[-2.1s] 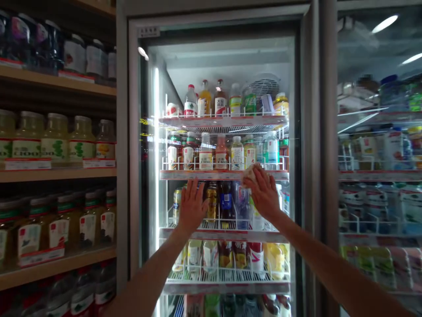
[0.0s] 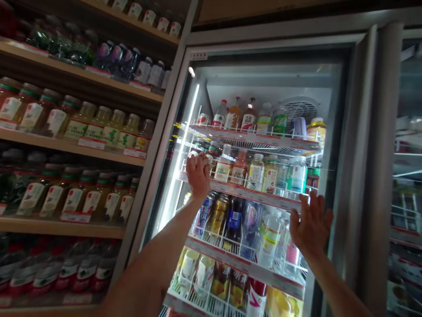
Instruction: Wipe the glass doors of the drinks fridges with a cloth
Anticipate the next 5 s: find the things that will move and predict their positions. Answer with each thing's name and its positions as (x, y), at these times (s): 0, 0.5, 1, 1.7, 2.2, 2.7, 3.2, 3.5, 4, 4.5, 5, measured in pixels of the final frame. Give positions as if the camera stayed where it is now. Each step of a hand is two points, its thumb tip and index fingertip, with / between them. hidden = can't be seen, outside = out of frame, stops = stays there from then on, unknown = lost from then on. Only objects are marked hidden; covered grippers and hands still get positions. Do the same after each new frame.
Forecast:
small pale wiping cloth: (200, 162) (191, 157) (179, 163) (245, 210) (231, 213) (230, 209) (204, 186) (222, 210) (209, 178) (209, 149) (232, 154)
left hand: (217, 168)/(213, 158) (207, 161)/(204, 149) (199, 170)/(196, 157) (233, 212)/(240, 201) (221, 215)/(229, 205) (221, 212)/(230, 202) (212, 200)/(217, 189) (212, 214)/(220, 205) (217, 191)/(221, 179) (226, 164)/(228, 150) (235, 161)/(238, 148)

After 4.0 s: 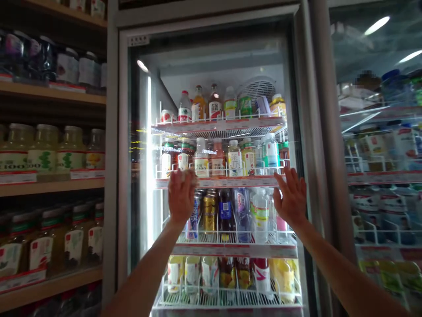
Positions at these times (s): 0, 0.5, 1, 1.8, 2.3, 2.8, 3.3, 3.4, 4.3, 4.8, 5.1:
small pale wiping cloth: (187, 180) (179, 148) (205, 147) (179, 126) (172, 139) (163, 150) (231, 162) (213, 152) (171, 160) (160, 166) (161, 173)
left hand: (199, 190)/(199, 176) (201, 159)/(199, 144) (210, 153)/(210, 139) (196, 136)/(195, 122) (184, 146)/(182, 133) (175, 153)/(174, 140) (219, 167)/(226, 156) (209, 163)/(215, 150) (189, 167)/(187, 152) (178, 174)/(175, 159) (179, 181)/(177, 168)
right hand: (274, 188)/(275, 172) (275, 188)/(275, 172) (274, 188)/(275, 172) (275, 188)/(275, 172) (266, 168)/(266, 150) (264, 165)/(264, 150) (265, 165)/(264, 151) stops

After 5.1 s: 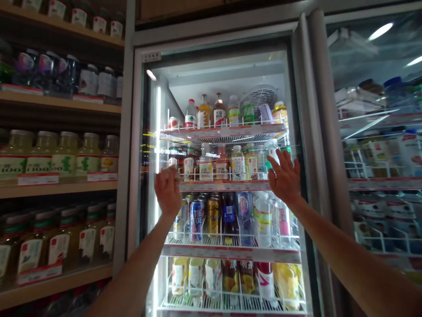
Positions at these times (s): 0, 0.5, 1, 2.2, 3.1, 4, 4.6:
small pale wiping cloth: (169, 176) (174, 163) (196, 136) (174, 154) (203, 212) (220, 190) (191, 157)
left hand: (185, 184)/(184, 172) (193, 171)/(191, 157) (208, 145)/(207, 133) (192, 165)/(193, 152) (200, 222)/(207, 211) (209, 195)/(219, 185) (203, 166)/(205, 154)

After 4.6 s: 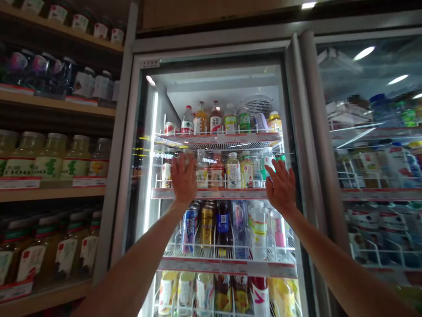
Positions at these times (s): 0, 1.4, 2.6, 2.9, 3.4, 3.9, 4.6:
small pale wiping cloth: (186, 163) (216, 157) (275, 146) (275, 237) (247, 219) (244, 178) (226, 232)
left hand: (198, 173)/(201, 161) (216, 178)/(204, 155) (209, 205)/(199, 186) (208, 207)/(201, 190) (206, 214)/(202, 196) (200, 235)/(200, 216) (198, 249)/(195, 229)
right hand: (268, 178)/(265, 166) (212, 169)/(209, 156) (269, 162)/(266, 150) (280, 232)/(268, 220) (255, 224)/(243, 217) (244, 207)/(234, 196) (233, 243)/(221, 236)

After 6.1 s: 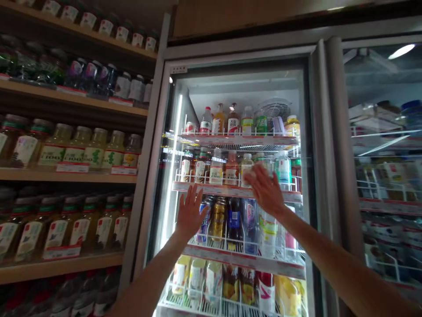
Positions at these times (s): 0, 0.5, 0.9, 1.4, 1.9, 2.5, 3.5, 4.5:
small pale wiping cloth: (251, 173) (283, 142) (239, 132) (168, 162) (167, 249) (220, 222) (301, 205) (288, 215)
left hand: (206, 206)/(203, 189) (203, 204)/(199, 187) (186, 207)/(182, 192) (150, 224)/(148, 207) (147, 232)/(145, 214) (197, 230)/(197, 212) (225, 232)/(223, 215) (225, 233)/(223, 214)
right hand: (252, 189)/(245, 179) (270, 156)/(270, 142) (229, 148)/(226, 137) (173, 174)/(164, 169) (169, 250)/(158, 245) (226, 235)/(214, 226) (296, 232)/(289, 215) (277, 233)/(272, 217)

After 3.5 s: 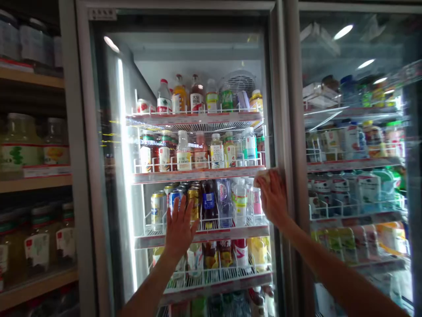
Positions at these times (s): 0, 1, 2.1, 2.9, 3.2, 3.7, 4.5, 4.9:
small pale wiping cloth: (264, 178) (254, 189) (231, 190) (229, 193) (154, 197) (157, 181) (146, 150) (143, 131)
left hand: (197, 217)/(192, 201) (197, 218)/(192, 201) (228, 211)/(225, 191) (226, 204)/(223, 188) (170, 201)/(160, 189) (173, 189)/(166, 175) (167, 157)/(161, 143) (160, 139)/(157, 126)
right hand: (261, 202)/(255, 189) (245, 207)/(240, 193) (230, 211)/(222, 198) (245, 191)/(245, 177) (242, 190)/(242, 175) (231, 174)/(230, 160) (242, 166)/(242, 151) (242, 165)/(243, 150)

